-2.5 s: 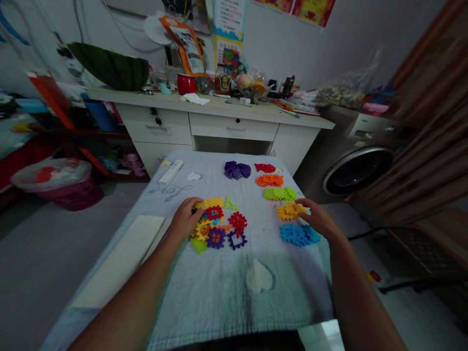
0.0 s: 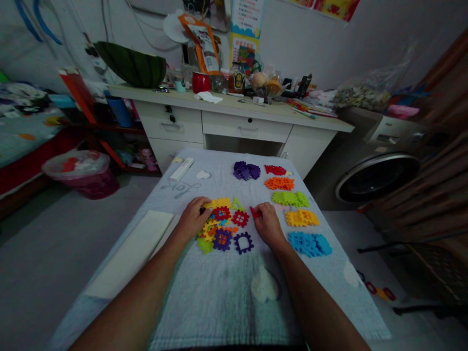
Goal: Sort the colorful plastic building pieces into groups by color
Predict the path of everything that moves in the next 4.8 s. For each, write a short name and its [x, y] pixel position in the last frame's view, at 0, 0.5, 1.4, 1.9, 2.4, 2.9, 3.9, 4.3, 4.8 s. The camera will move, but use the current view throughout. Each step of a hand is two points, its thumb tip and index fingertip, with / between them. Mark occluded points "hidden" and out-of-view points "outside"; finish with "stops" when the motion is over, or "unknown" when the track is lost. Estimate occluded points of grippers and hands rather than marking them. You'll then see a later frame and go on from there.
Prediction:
red square piece: [254, 212] [255, 213] [285, 167] [283, 171] hidden hidden hidden hidden hidden
purple arch frame piece: [244, 243] [244, 243] [244, 243] [244, 243] [244, 243] [244, 230] [251, 207] [250, 184] [249, 170]
red window piece: [240, 218] [240, 218] [240, 218] [240, 218] [240, 218] [239, 213] [243, 208] stops
red window piece: [222, 214] [222, 214] [222, 214] [222, 214] [222, 214] [223, 212] [230, 208] stops
purple window piece: [222, 240] [222, 240] [222, 240] [222, 240] [222, 240] [226, 237] [235, 218] stops
yellow arch frame piece: [210, 230] [210, 230] [210, 230] [210, 230] [211, 226] [212, 229] [225, 216] stops
green solid square piece: [205, 245] [205, 245] [205, 245] [205, 245] [205, 245] [208, 242] [213, 237] [215, 235] [217, 226]
left hand: [211, 208]/[212, 204] [211, 208]/[212, 204] [212, 208]/[212, 203] [212, 208]/[212, 203] [216, 237]/[214, 204] [213, 249]/[217, 207] [211, 253]/[214, 207] [210, 249]/[214, 207] [212, 233]/[218, 205]
right hand: [260, 217]/[255, 214] [252, 221]/[254, 210] [283, 172]/[285, 170] [283, 171]/[285, 171] [256, 211]/[252, 193] [242, 243]/[241, 215] [255, 200]/[254, 208] [256, 180]/[255, 184] [249, 169]/[248, 165]

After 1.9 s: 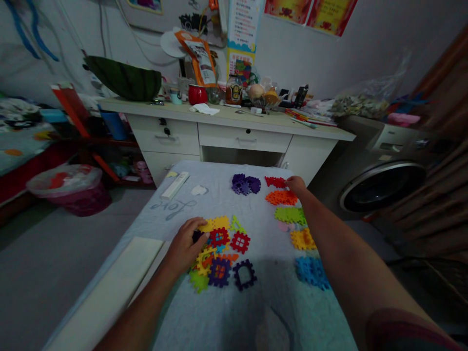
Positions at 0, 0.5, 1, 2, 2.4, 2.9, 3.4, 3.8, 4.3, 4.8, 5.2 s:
purple arch frame piece: [245, 275] [245, 275] [245, 258] [252, 230] [250, 201] [248, 185] hidden hidden hidden hidden hidden
red window piece: [240, 242] [240, 242] [239, 237] [243, 236] [243, 236] [243, 236] [243, 236] [245, 238] [246, 228] [249, 224] [275, 186]
purple window piece: [219, 272] [219, 272] [223, 268] [234, 246] stops
yellow arch frame piece: [207, 260] [207, 255] [208, 258] [239, 243] stops
purple solid square piece: [197, 236] [202, 242] [203, 242] [206, 242] [207, 239] [207, 240] [202, 226] stops
green solid square piece: [200, 280] [200, 280] [203, 276] [208, 270] [210, 266] [213, 257] [210, 235] [210, 244] stops
left hand: [207, 233]/[207, 225] [212, 269]/[210, 226] [208, 285]/[214, 230] [205, 292]/[210, 230] [205, 285]/[211, 230] [207, 264]/[215, 228] [208, 239]/[201, 212] [204, 231]/[212, 231] [202, 245]/[208, 236] [208, 255]/[209, 236] [207, 249]/[204, 245]
right hand: [285, 184]/[286, 184] [257, 235]/[252, 213] [242, 275]/[241, 239] [257, 222]/[255, 230] [256, 197]/[256, 201] [248, 183]/[248, 179] [245, 207]/[243, 199] [254, 230]/[249, 228] [255, 228]/[251, 224] [253, 228]/[250, 217] [272, 192]/[275, 190]

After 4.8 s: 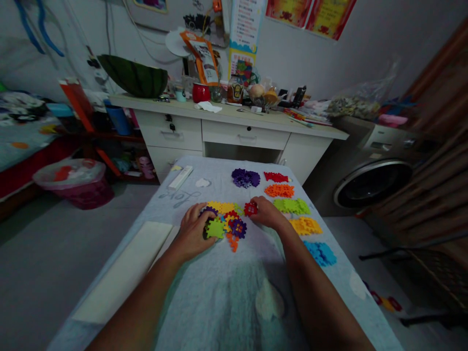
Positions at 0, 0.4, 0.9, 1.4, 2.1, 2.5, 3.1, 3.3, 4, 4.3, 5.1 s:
red window piece: [251, 209] [274, 177] [279, 175] hidden hidden hidden hidden hidden hidden hidden hidden
purple window piece: [238, 228] [238, 228] [238, 228] [238, 228] [243, 226] [249, 218] [274, 175] [275, 177] [255, 173] [246, 170] hidden
green solid square piece: [216, 228] [214, 229] [217, 235] [217, 235] [219, 230] [221, 235] stops
left hand: [213, 237]/[214, 221] [212, 231]/[210, 228] [219, 242]/[216, 233] [222, 246]/[217, 211] [221, 238]/[217, 208] [218, 226]/[214, 209] [219, 224]/[217, 212] stops
right hand: [253, 216]/[251, 207] [271, 185]/[273, 183] [280, 178]/[280, 178] [264, 184]/[263, 182] [247, 236]/[241, 220] [251, 227]/[247, 215] [275, 179]/[277, 177] [276, 178]/[277, 177] [256, 175]/[257, 173] [247, 172]/[247, 171] [233, 209]/[231, 201]

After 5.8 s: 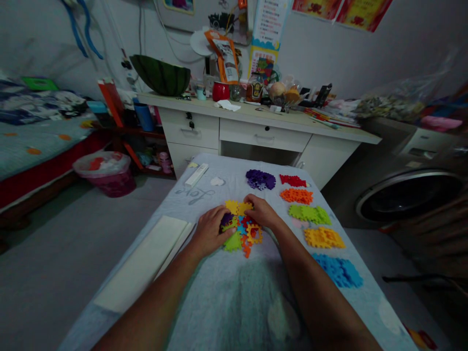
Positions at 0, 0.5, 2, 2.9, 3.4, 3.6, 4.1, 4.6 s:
yellow solid square piece: [245, 207] [252, 201] [319, 230] hidden hidden hidden hidden hidden
yellow arch frame piece: [254, 234] [254, 234] [254, 234] [256, 234] [264, 229] [265, 228] [265, 230] [301, 229]
right hand: [248, 212]/[244, 206] [253, 202]/[250, 196] [318, 237]/[312, 224] [252, 246]/[250, 228] [269, 227]/[265, 228] [270, 236]/[269, 219] [264, 243]/[262, 225] [309, 239]/[297, 219]

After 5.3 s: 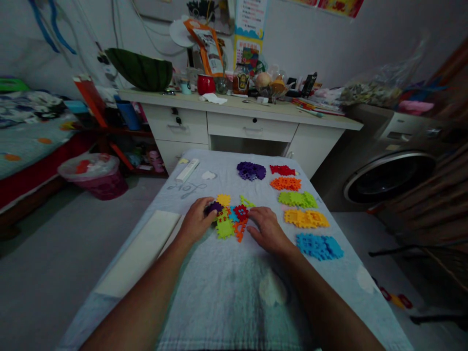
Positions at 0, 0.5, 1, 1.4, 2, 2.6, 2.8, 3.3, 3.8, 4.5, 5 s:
red window piece: [241, 213] [241, 213] [241, 213] [241, 213] [241, 211] [250, 200] [268, 192] [291, 180] [284, 170] [284, 167] hidden
purple solid square piece: [214, 208] [216, 208] [235, 184] [241, 169] hidden hidden hidden hidden hidden hidden hidden
right hand: [249, 227]/[245, 215] [223, 214]/[218, 199] [237, 189]/[236, 182] [241, 176]/[239, 171] [244, 217]/[236, 204] [249, 209]/[247, 197] [267, 199]/[265, 187] [287, 184]/[288, 177] [283, 171]/[286, 168] [285, 168]/[283, 164] [250, 210]/[246, 201]

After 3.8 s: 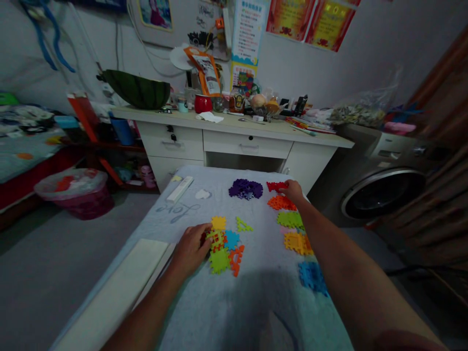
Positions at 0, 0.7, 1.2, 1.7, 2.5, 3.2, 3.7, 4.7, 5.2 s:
green triangle piece: [243, 225] [243, 225] [243, 225] [249, 220] [304, 219] hidden hidden hidden hidden
green solid square piece: [220, 260] [220, 260] [220, 260] [220, 260] [220, 260] [220, 260] [220, 260] [244, 245] [249, 238]
left hand: [211, 238]/[214, 228] [211, 238]/[214, 229] [211, 238]/[215, 229] [211, 239]/[215, 230] [212, 238]/[215, 232] [212, 238]/[215, 230] [210, 242]/[213, 232] [207, 243]/[212, 239] [219, 255]/[217, 240]
right hand: [281, 189]/[284, 185] [282, 186]/[281, 182] [248, 235]/[243, 224] [256, 227]/[252, 220] [310, 221]/[308, 221] [261, 231]/[259, 228] [229, 270]/[230, 239] [253, 252]/[248, 246] [254, 248]/[251, 234]

